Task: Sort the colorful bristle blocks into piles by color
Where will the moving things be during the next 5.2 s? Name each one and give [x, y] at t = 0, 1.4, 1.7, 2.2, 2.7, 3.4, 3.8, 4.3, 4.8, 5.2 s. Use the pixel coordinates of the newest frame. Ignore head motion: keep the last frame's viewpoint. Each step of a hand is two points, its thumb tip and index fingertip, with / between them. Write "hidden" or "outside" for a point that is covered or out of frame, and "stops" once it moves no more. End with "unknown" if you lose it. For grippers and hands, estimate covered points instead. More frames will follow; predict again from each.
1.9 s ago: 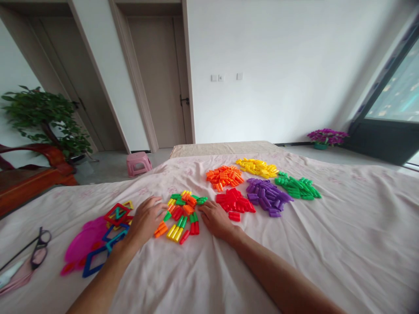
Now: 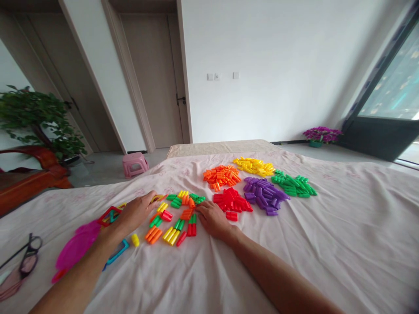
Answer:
orange block: [187, 214] [187, 214] [187, 214] [182, 211] [221, 171] hidden hidden hidden hidden hidden
green block: [199, 200] [199, 200] [199, 200] [199, 200] [199, 200] [199, 201] [251, 176] [278, 173] hidden hidden
left hand: [158, 202]/[157, 202] [161, 245]/[165, 225] [172, 221]/[172, 208] [166, 215]/[169, 207] [164, 214]/[165, 207] [165, 216]/[169, 210] stops
right hand: [198, 213]/[194, 212] [198, 213]/[194, 213] [197, 214]/[195, 210] [190, 212]/[193, 216] [224, 171]/[223, 175] [201, 204]/[200, 196] [252, 178]/[252, 173] [284, 176]/[281, 170] [205, 202]/[200, 197] [194, 200]/[194, 195]

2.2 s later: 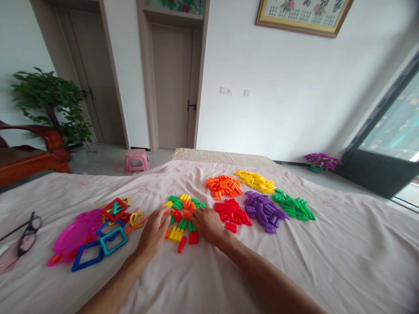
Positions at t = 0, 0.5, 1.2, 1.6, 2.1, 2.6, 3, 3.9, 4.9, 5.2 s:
orange block: [188, 214] [227, 181] hidden hidden hidden hidden hidden hidden hidden hidden
green block: [201, 206] [201, 206] [202, 207] [254, 190] [280, 192] hidden hidden hidden hidden hidden
green block: [195, 201] [195, 201] [195, 201] [195, 201] [195, 201] [195, 201] [194, 201] [281, 188] hidden hidden
orange block: [192, 207] [192, 207] [192, 207] [192, 207] [192, 207] [192, 207] [192, 207] [192, 207] [191, 213] [203, 197]
right hand: [192, 217]/[194, 221] [229, 182]/[226, 185] [203, 210]/[202, 202] [255, 192]/[254, 188] [286, 196]/[283, 190] [208, 209]/[203, 203] [196, 205]/[196, 201] [278, 190]/[283, 186] [196, 218]/[193, 214] [206, 202]/[205, 197]

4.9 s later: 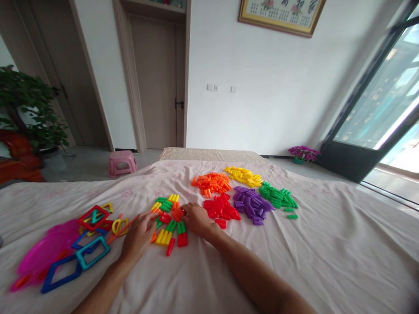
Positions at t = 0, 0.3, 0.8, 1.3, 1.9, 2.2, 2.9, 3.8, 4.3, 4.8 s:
orange block: [178, 214] [190, 196] hidden hidden hidden hidden hidden hidden hidden hidden
green block: [181, 228] [181, 228] [181, 228] [177, 217] [221, 188] hidden hidden hidden hidden hidden
green block: [172, 226] [172, 226] [172, 226] [172, 226] [172, 226] [172, 226] [169, 229] [269, 186] hidden hidden
left hand: [155, 221]/[158, 215] [155, 221]/[158, 214] [154, 221]/[158, 214] [168, 226]/[168, 218] [168, 235]/[166, 229] [169, 236]/[166, 229] [169, 236]/[163, 230] [156, 226]/[156, 222] [153, 226]/[149, 220] [152, 224]/[153, 222]
right hand: [185, 218]/[182, 214] [194, 201]/[193, 195] [183, 215]/[184, 210] [175, 217]/[179, 212] [222, 186]/[221, 187] unknown

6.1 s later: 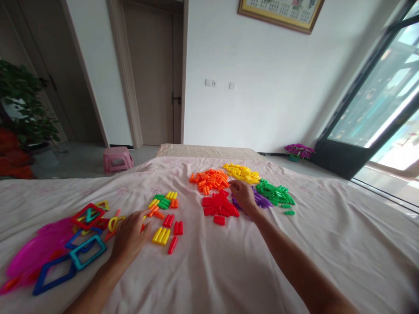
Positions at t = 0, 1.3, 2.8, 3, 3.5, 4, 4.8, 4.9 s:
green block: [164, 203] [219, 181] hidden hidden hidden hidden hidden hidden
green block: [160, 197] [160, 197] [156, 198] [161, 197] [250, 176] hidden hidden hidden
yellow three-prong block: [172, 195] [172, 195] [172, 195] [172, 195] [172, 195] [172, 195] [188, 190] [202, 181]
right hand: [232, 188]/[229, 184] [224, 182]/[220, 179] [159, 202]/[157, 200] [167, 200]/[162, 197] [251, 180]/[250, 174] [216, 187]/[211, 184] [189, 194]/[187, 187] [204, 185]/[201, 178]

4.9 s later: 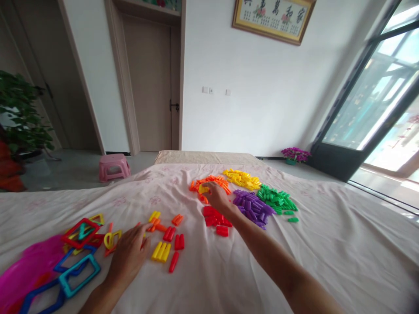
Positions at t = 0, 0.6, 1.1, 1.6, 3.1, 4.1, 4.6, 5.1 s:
yellow two-prong block: [155, 216] [155, 216] [159, 218] [196, 194] hidden hidden hidden hidden
yellow three-prong block: [161, 252] [161, 252] [161, 252] [161, 252] [186, 213] hidden hidden hidden
yellow single block: hidden hidden hidden hidden [138, 239] [152, 234] [162, 224] [236, 174]
left hand: [147, 236]/[152, 227] [149, 237]/[159, 226] [147, 238]/[160, 225] [146, 229]/[150, 220] [144, 233]/[145, 224] [151, 234]/[150, 223] [151, 233]/[149, 221] [142, 227]/[143, 220]
right hand: [205, 194]/[202, 186] [201, 195]/[194, 192] [168, 217]/[158, 216] [199, 199]/[193, 193] [185, 221]/[182, 206] [178, 224]/[175, 218] [166, 228]/[166, 224] [235, 177]/[235, 173]

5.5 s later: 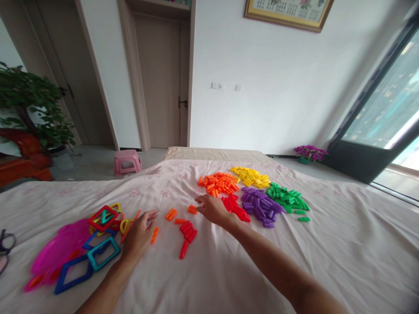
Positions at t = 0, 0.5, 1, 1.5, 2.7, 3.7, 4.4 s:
orange three-prong block: [155, 235] [155, 235] [155, 235] [155, 235] [152, 234] [150, 234] [195, 191]
left hand: [155, 219]/[157, 212] [155, 220]/[158, 215] [154, 219]/[158, 215] [154, 218]/[157, 214] [149, 217]/[153, 211] [144, 212]/[146, 205] [148, 212]/[148, 205]
right hand: [198, 207]/[196, 202] [194, 211]/[191, 208] [203, 194]/[200, 190] [180, 219]/[179, 217] [172, 221]/[165, 217] [173, 218]/[169, 212] [196, 197]/[194, 186]

